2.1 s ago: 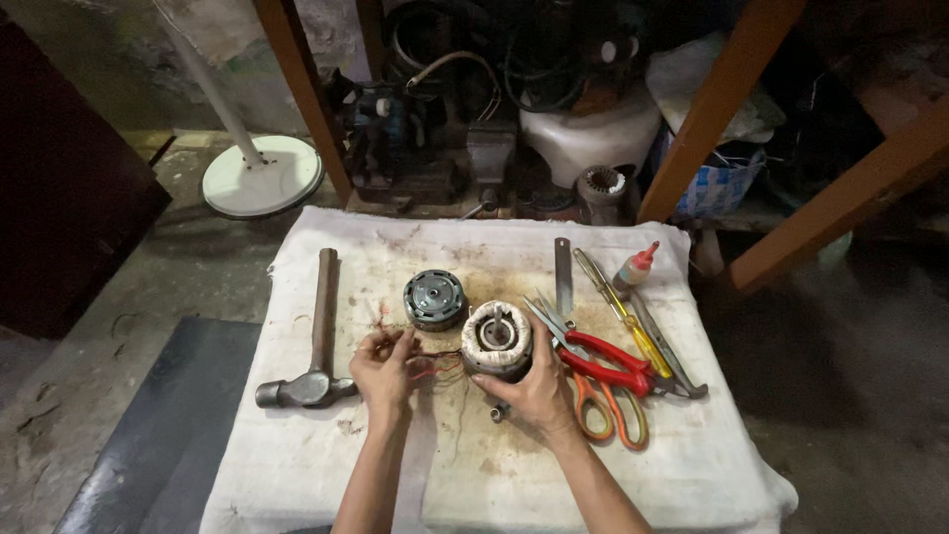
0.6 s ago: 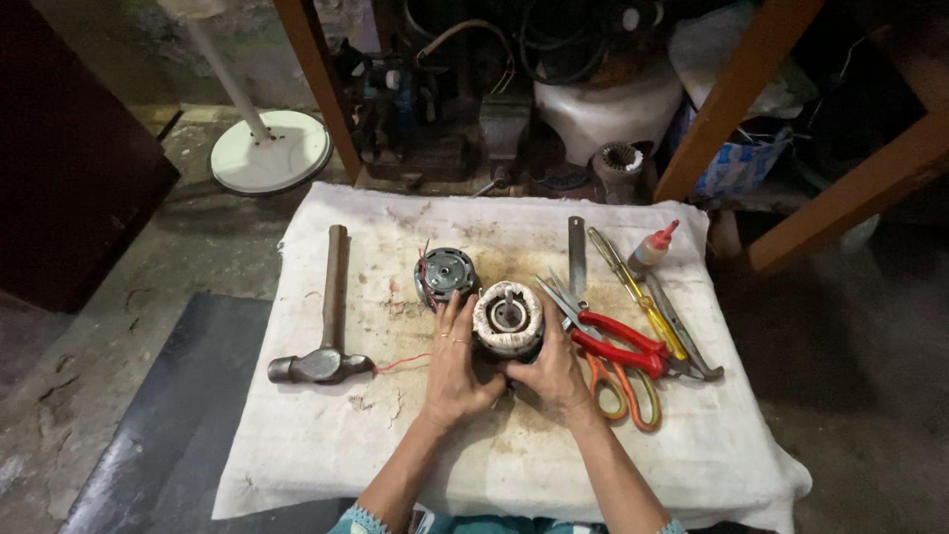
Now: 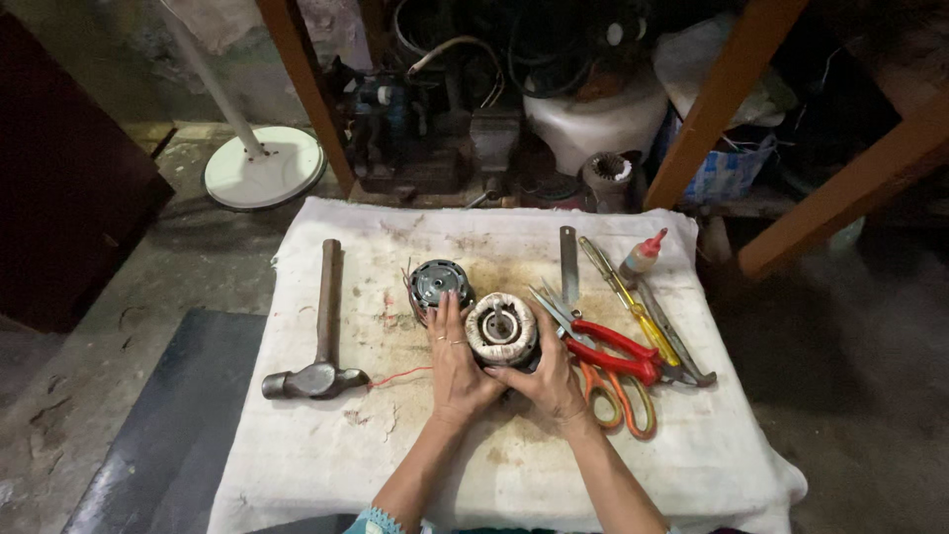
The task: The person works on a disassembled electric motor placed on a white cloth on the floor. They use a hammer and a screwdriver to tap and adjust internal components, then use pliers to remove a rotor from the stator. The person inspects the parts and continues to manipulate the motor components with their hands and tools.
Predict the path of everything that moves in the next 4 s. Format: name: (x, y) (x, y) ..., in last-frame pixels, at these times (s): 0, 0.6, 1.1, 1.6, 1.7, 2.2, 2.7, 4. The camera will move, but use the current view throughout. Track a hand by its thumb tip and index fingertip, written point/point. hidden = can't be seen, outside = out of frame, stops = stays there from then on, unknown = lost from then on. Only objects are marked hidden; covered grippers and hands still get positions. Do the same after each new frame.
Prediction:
yellow-handled screwdriver: (641, 316) (641, 316) (641, 316) (641, 316) (641, 316) (641, 316) (634, 307) (392, 288)
left hand: (511, 359)/(451, 293) (510, 359)/(456, 291) (510, 349)/(455, 290) (529, 370)/(469, 304) (533, 372)/(470, 307) (525, 379)/(472, 306) (531, 376)/(468, 309) (392, 304)/(386, 305)
right hand: (490, 370)/(520, 300) (494, 366)/(520, 296) (497, 358)/(545, 290) (528, 337)/(554, 298) (535, 332)/(548, 308) (588, 334)/(594, 327) (632, 329)/(658, 312) (551, 376)/(550, 357)

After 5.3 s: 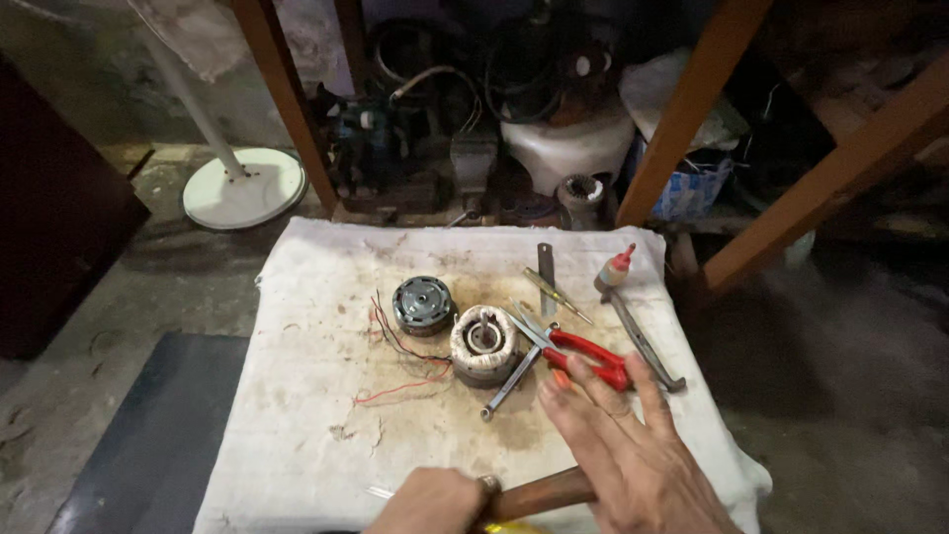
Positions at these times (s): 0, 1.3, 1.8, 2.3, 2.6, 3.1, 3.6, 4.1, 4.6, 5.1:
hammer with wooden handle: (531, 498) (619, 448) (621, 448) (625, 428) (611, 381) (610, 377) (615, 377) (611, 385) (620, 404) (615, 399)
yellow-handled screwdriver: (482, 525) (411, 263) (439, 270) (395, 284) (394, 297) (451, 301) (484, 317) (483, 309) (454, 290) (427, 282)
left hand: (479, 506)/(481, 495) (424, 255)/(443, 245) (452, 267)/(472, 258) (403, 283)/(425, 267) (402, 298)/(424, 280) (472, 304)/(482, 287) (511, 335)/(501, 297) (500, 328)/(497, 293) (479, 300)/(468, 272) (431, 293)/(441, 292)
right hand: (603, 466)/(560, 402) (697, 408)/(662, 388) (692, 407)/(660, 388) (703, 385)/(682, 367) (694, 361)/(676, 342) (712, 354)/(699, 334) (708, 357)/(699, 335) (666, 384)/(661, 353) (597, 425)/(594, 379) (588, 412)/(588, 379)

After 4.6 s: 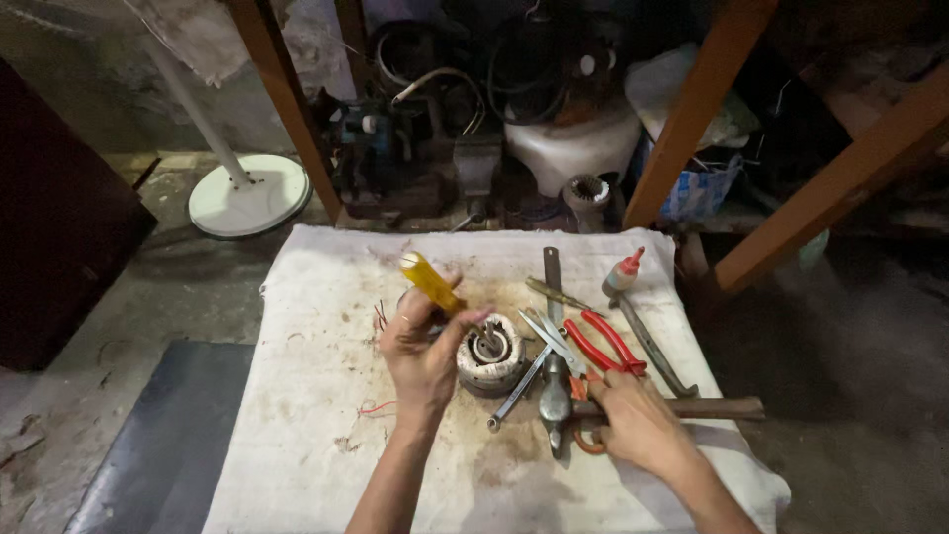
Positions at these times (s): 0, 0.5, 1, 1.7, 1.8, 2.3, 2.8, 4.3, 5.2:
hammer with wooden handle: (623, 411) (617, 405) (579, 318) (569, 316) (573, 315) (631, 354) (628, 360) (633, 380) (620, 394)
yellow-handled screwdriver: (448, 301) (422, 293) (455, 329) (458, 323) (458, 325) (436, 325) (422, 280) (417, 308) (445, 332)
left hand: (475, 309)/(463, 282) (427, 303)/(437, 302) (499, 339)/(465, 297) (495, 331)/(480, 307) (503, 329)/(481, 315) (444, 314)/(457, 315) (432, 278)/(425, 265) (429, 313)/(428, 299) (463, 337)/(436, 316)
right hand: (600, 433)/(595, 386) (590, 420)/(589, 386) (541, 306)/(548, 285) (518, 307)/(530, 284) (526, 305)/(537, 281) (585, 335)/(596, 312) (579, 345)/(595, 324) (589, 362)/(602, 338) (588, 390)/(591, 367)

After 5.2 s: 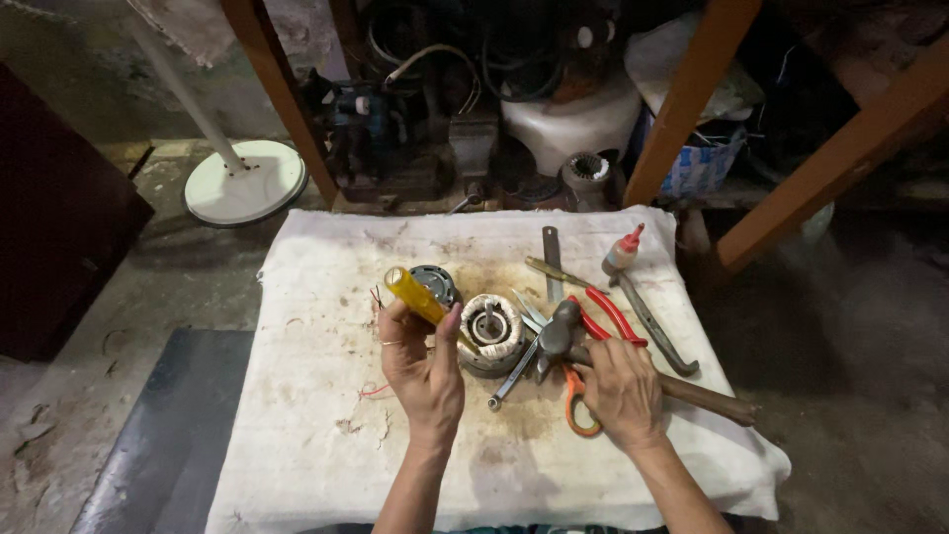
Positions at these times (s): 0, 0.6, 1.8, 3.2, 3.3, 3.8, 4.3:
yellow-handled screwdriver: (436, 313) (492, 325) (488, 328) (476, 417) (475, 416) (464, 418) (468, 419)
left hand: (455, 317)/(426, 297) (509, 337)/(496, 316) (506, 340)/(495, 325) (515, 429)/(496, 393) stops
right hand: (587, 367)/(589, 345) (586, 367)/(590, 350) (585, 368)/(592, 353) (575, 367)/(587, 346) (575, 365)/(587, 342) (474, 314)/(484, 300) (474, 312)/(480, 303)

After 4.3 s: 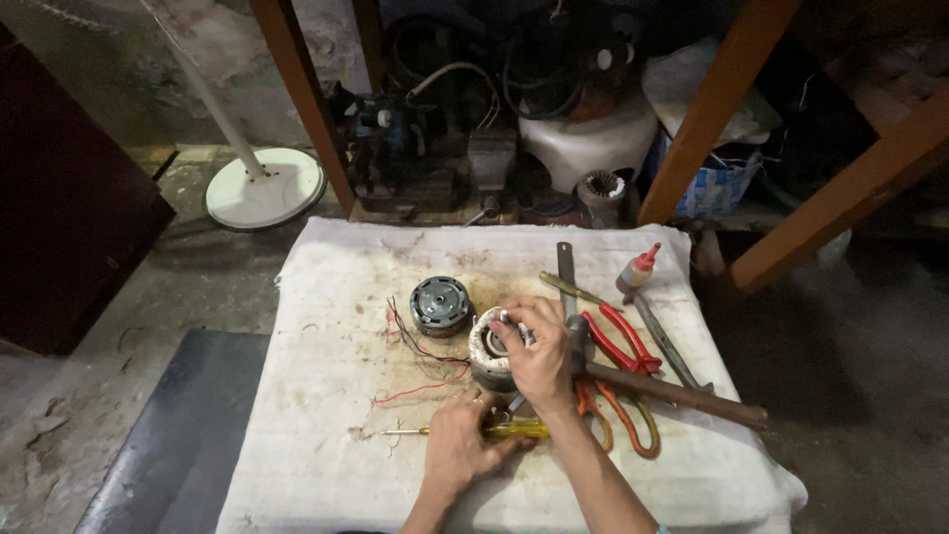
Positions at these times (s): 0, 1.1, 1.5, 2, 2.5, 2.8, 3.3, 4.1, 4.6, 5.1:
hammer with wooden handle: (641, 384) (641, 384) (641, 384) (641, 384) (631, 386) (634, 377) (605, 316) (603, 323) (601, 307) (578, 329)
left hand: (529, 445)/(504, 405) (527, 445)/(501, 410) (528, 446)/(502, 409) (526, 443)/(504, 403) (511, 363)/(478, 331) (512, 333)/(504, 317) (508, 337)/(504, 320) (508, 338)/(506, 323) (535, 362)/(490, 318) (542, 373)/(461, 316)
right hand: (495, 324)/(500, 315) (492, 336)/(502, 314) (487, 333)/(497, 324) (502, 338)/(513, 311) (592, 389)/(597, 360) (611, 371)/(613, 356) (569, 290)/(575, 270) (561, 297)/(571, 278) (553, 288)/(565, 283) (536, 310)/(547, 303)

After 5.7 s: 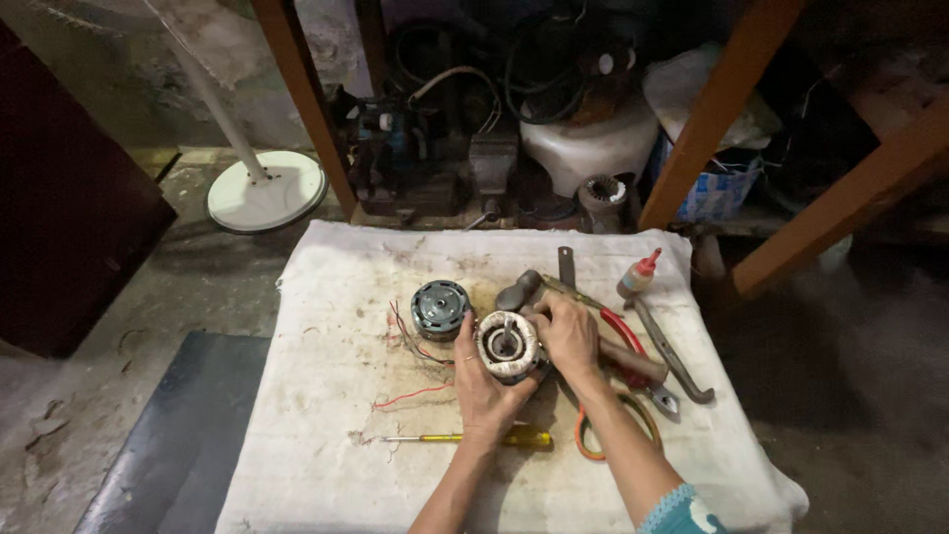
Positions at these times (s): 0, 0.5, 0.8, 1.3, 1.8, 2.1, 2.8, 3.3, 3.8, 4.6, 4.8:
hammer with wooden handle: (575, 329) (570, 352) stops
red-handled pliers: (630, 347) (620, 338) (620, 332) (504, 443) (559, 390) (561, 380) (564, 382) (517, 391) (543, 378) (562, 373) (561, 375)
left hand: (534, 371)/(466, 314) (532, 371)/(472, 316) (532, 372)/(468, 316) (478, 385)/(519, 391) (512, 375)/(476, 341) (534, 374)/(469, 305) (545, 373)/(478, 300) (518, 364)/(471, 308) (542, 374)/(474, 302) (535, 376)/(480, 293) (531, 377)/(490, 296)
right hand: (532, 314)/(540, 306) (591, 348)/(627, 314) (596, 351)/(619, 308) (516, 509)/(504, 491) (582, 409)/(561, 388) (609, 366)/(554, 375) (591, 376)/(554, 390) (506, 427)/(517, 377) (547, 409)/(558, 372) (592, 362)/(566, 357) (585, 367)/(567, 354)

